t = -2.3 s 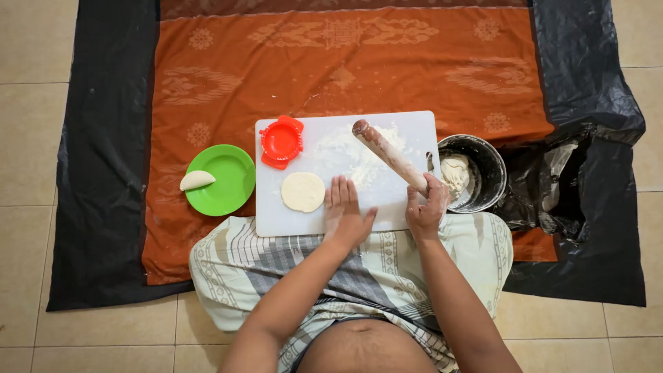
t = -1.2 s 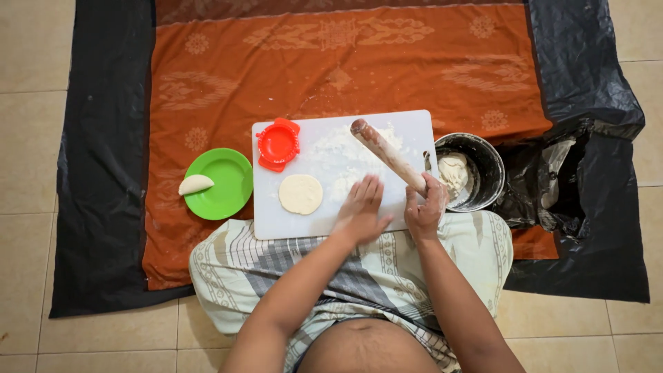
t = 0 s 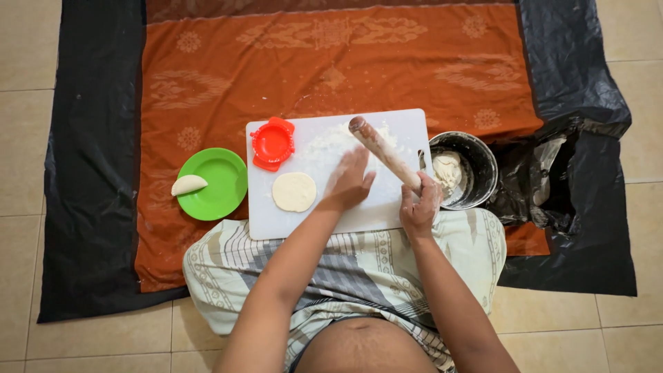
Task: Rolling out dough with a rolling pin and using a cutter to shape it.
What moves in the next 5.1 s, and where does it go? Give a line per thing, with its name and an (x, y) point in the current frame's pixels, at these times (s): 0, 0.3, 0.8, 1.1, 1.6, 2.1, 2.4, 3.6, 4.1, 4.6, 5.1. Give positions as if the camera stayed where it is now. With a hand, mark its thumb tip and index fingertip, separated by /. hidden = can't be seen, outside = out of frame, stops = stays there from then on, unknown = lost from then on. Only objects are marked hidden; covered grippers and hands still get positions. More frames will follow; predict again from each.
flat round dough disc: (293, 192) (293, 192) (293, 192) (293, 192) (293, 192) (293, 192) (294, 194) (350, 190) (330, 191) (312, 191) (339, 185)
left hand: (374, 173)/(366, 150) (386, 180)/(375, 152) (373, 205)/(342, 180) (400, 208)/(386, 171) (389, 192)/(357, 166) (323, 209)/(312, 190) (308, 203)/(278, 175) (378, 213)/(360, 180) (395, 198)/(383, 160) (334, 200)/(323, 181) (325, 185)/(332, 179)

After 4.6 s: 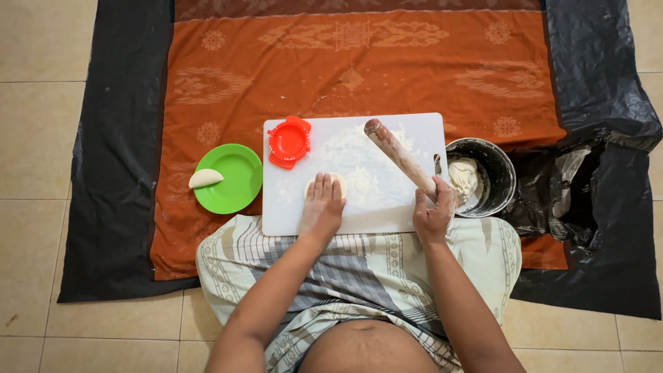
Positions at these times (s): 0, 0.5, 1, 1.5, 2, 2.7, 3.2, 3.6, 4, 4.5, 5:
wooden rolling pin: (406, 163) (405, 165) (396, 169) (388, 171) (389, 169) (373, 207) (369, 185) (368, 209) (366, 182) (364, 204) (362, 178)
flat round dough disc: (325, 191) (352, 186) (371, 196) (372, 195) (372, 196) (362, 193) stops
left hand: (346, 200)/(336, 182) (338, 185)/(345, 179) (329, 194)/(328, 186) (386, 209)/(382, 184) (387, 209)/(389, 187) (331, 199)/(320, 178) (337, 139)/(326, 126) (347, 198)/(335, 174) (339, 146)/(327, 129) (347, 198)/(334, 174) (341, 149)/(325, 132)
right hand: (417, 189)/(434, 178) (417, 190)/(434, 179) (410, 191)/(427, 180) (405, 192)/(422, 181) (405, 191)/(422, 180) (400, 219)/(400, 201) (390, 158)/(398, 143) (389, 204)/(395, 185) (388, 147)/(397, 137) (383, 198)/(395, 180) (377, 155)/(395, 130)

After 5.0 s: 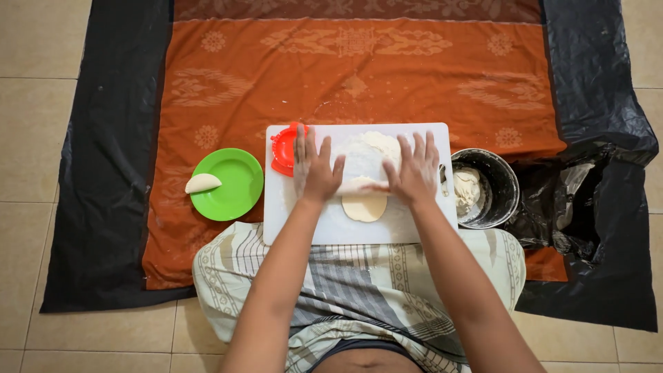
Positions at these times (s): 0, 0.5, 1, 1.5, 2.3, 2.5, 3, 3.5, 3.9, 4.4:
wooden rolling pin: (365, 186) (364, 185) (369, 206) (365, 177) (386, 179) (401, 175) (428, 165) (378, 216) (368, 188) (373, 213)
flat round dough disc: (364, 200) (364, 200) (364, 200) (364, 200) (361, 199) (358, 191) (384, 189) (367, 201) stops
left hand: (344, 156)/(328, 138) (351, 165)/(334, 140) (350, 205)/(331, 177) (347, 143)/(328, 120) (378, 228)/(366, 198) (374, 212)/(375, 199) (371, 180)/(370, 180) (353, 206)/(341, 184) (352, 157)/(336, 140) (355, 209)/(338, 185)
right hand: (381, 163)/(400, 138) (382, 159)/(394, 134) (394, 198)/(408, 184) (385, 144)/(401, 130) (415, 202)/(422, 185) (427, 203)/(436, 187) (452, 199)/(467, 186) (403, 225)/(400, 207) (384, 165)/(391, 147) (389, 225)/(398, 198)

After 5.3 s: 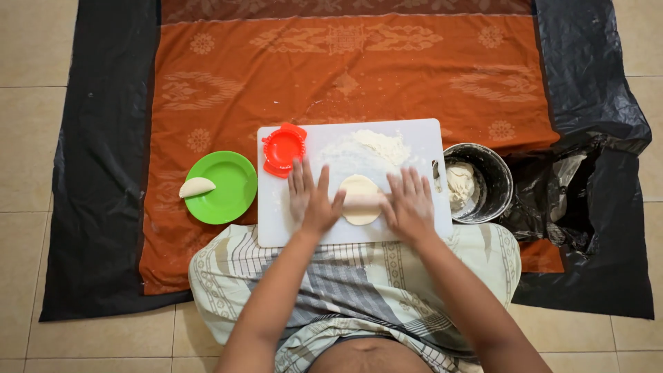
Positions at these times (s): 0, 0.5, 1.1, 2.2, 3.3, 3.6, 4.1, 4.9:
wooden rolling pin: (363, 201) (363, 195) (389, 173) (370, 217) (361, 185) (360, 185) (359, 205) (417, 172)
flat round dough disc: (358, 200) (358, 200) (358, 200) (355, 202) (355, 202) (355, 202) (355, 202) (377, 185)
left hand: (346, 190)/(327, 167) (346, 183)/(326, 161) (373, 226)/(364, 198) (342, 209)/(329, 188) (339, 156)/(319, 138) (335, 157)/(317, 141) (363, 241)/(362, 233) (359, 186)/(366, 171)
right hand: (377, 202)/(388, 176) (383, 187)/(392, 166) (420, 205)/(427, 186) (404, 229)/(399, 209) (379, 159)/(396, 132) (380, 158)/(396, 136) (386, 219)/(391, 199) (441, 201)/(457, 187)

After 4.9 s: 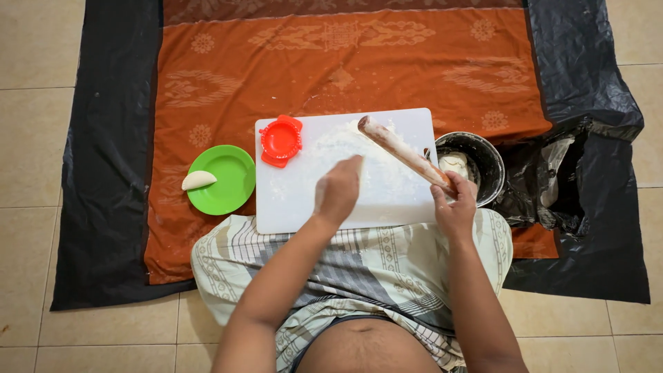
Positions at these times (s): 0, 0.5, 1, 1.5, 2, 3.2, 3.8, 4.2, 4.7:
wooden rolling pin: (410, 159) (369, 196) (363, 174) (362, 198) (354, 176) (355, 199) (399, 156) (401, 155) (362, 208)
flat round dough disc: (371, 171) (352, 190) (352, 190) (352, 190) (352, 190) (352, 190) (349, 188) (366, 185) (353, 193)
left hand: (354, 173)/(360, 158) (334, 197)/(324, 178) (342, 142)/(324, 121) (348, 212)/(322, 188) (337, 162)/(315, 139) (353, 215)/(343, 193) (360, 205)/(358, 194) (350, 177)/(351, 173) (341, 201)/(325, 179)
right hand: (434, 186)/(449, 172) (400, 210)/(401, 190) (380, 151)/(390, 139) (380, 198)/(386, 179) (368, 165)/(378, 147) (383, 206)/(381, 186) (420, 188)/(431, 172) (422, 189)/(433, 172) (389, 220)/(382, 199)

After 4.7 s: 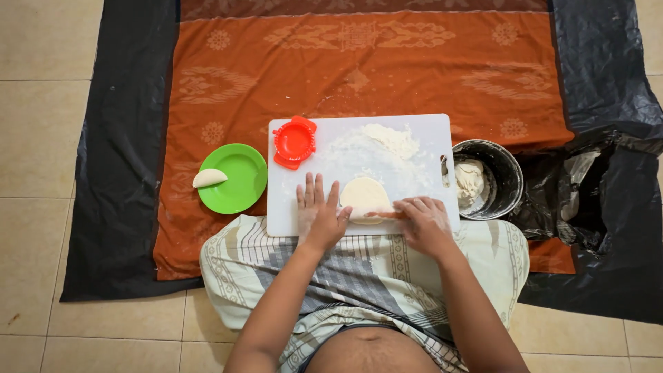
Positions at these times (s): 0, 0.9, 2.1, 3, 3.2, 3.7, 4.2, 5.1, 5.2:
wooden rolling pin: (373, 214) (370, 198) (403, 171) (412, 174) (387, 195) (369, 179) (364, 207) (363, 205) (364, 199)
left hand: (352, 207)/(337, 183) (353, 184)/(337, 161) (386, 220)/(376, 196) (346, 193)/(339, 183) (320, 200)/(310, 186) (351, 157)/(334, 136) (349, 209)/(328, 181) (348, 219)/(321, 193) (348, 209)/(320, 186)
right hand: (399, 227)/(394, 206) (386, 184)/(396, 161) (428, 198)/(437, 182) (435, 199)/(450, 185) (419, 210)/(421, 198) (384, 160)/(385, 143) (381, 227)/(387, 199) (383, 210)/(390, 188) (382, 194)/(388, 171)

